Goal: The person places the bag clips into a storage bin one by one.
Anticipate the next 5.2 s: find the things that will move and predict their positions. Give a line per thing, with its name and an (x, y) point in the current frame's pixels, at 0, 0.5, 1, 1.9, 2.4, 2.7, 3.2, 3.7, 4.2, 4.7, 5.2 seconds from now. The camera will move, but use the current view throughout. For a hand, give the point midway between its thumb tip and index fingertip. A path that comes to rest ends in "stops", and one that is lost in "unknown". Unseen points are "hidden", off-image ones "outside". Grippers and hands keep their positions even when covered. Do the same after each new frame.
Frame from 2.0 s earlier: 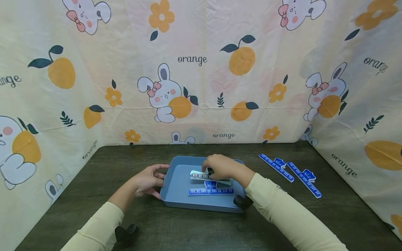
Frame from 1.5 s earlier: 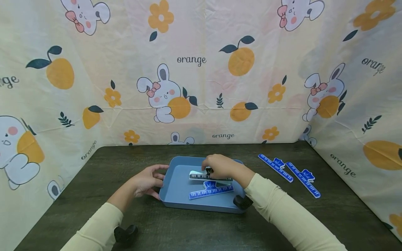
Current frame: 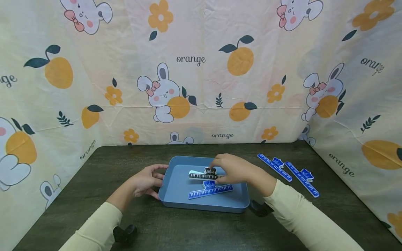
right hand: (212, 177) (218, 176) (227, 173) (247, 170) (257, 170) (262, 168) (264, 164) (268, 163) (268, 163) (268, 165) (265, 167)

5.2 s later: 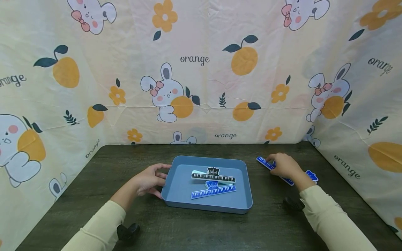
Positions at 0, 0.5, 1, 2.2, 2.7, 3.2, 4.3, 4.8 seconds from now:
blue piano-key bag clip: (275, 170) (273, 172) (270, 173) (262, 173) (255, 174) (247, 176) (230, 177) (222, 182)
right hand: (269, 168) (266, 170) (264, 171) (257, 172) (250, 175) (243, 178) (227, 179) (219, 183)

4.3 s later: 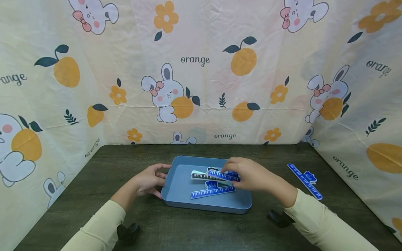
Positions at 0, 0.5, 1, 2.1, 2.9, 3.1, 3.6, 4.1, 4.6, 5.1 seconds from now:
blue piano-key bag clip: (230, 177) (222, 181) (217, 186) (222, 203) stops
right hand: (227, 179) (219, 183) (213, 188) (214, 191) (218, 190) (219, 190) (222, 192) (226, 189) (236, 186) (248, 183)

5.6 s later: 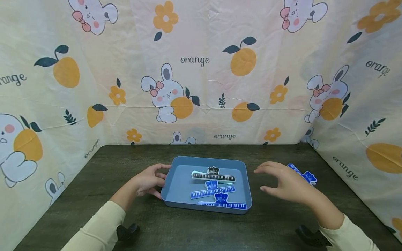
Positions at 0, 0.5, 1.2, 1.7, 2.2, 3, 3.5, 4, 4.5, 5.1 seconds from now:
blue piano-key bag clip: (308, 177) (308, 177) (308, 177) (308, 177) (308, 177) (306, 182) (305, 183) (302, 183) (295, 182) (284, 181)
right hand: (257, 182) (269, 180) (282, 176) (293, 174) (301, 177) (303, 181) (301, 180) (296, 181) (289, 181) (277, 180)

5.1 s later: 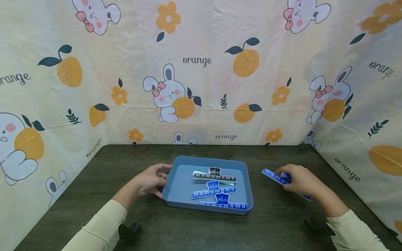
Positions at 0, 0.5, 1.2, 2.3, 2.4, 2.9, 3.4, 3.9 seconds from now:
blue piano-key bag clip: (286, 182) (278, 180) (261, 179) (230, 186) (229, 185) (221, 188) (222, 194) (222, 193)
right hand: (279, 181) (271, 179) (256, 180) (228, 187) (226, 187) (216, 189) (215, 186) unknown

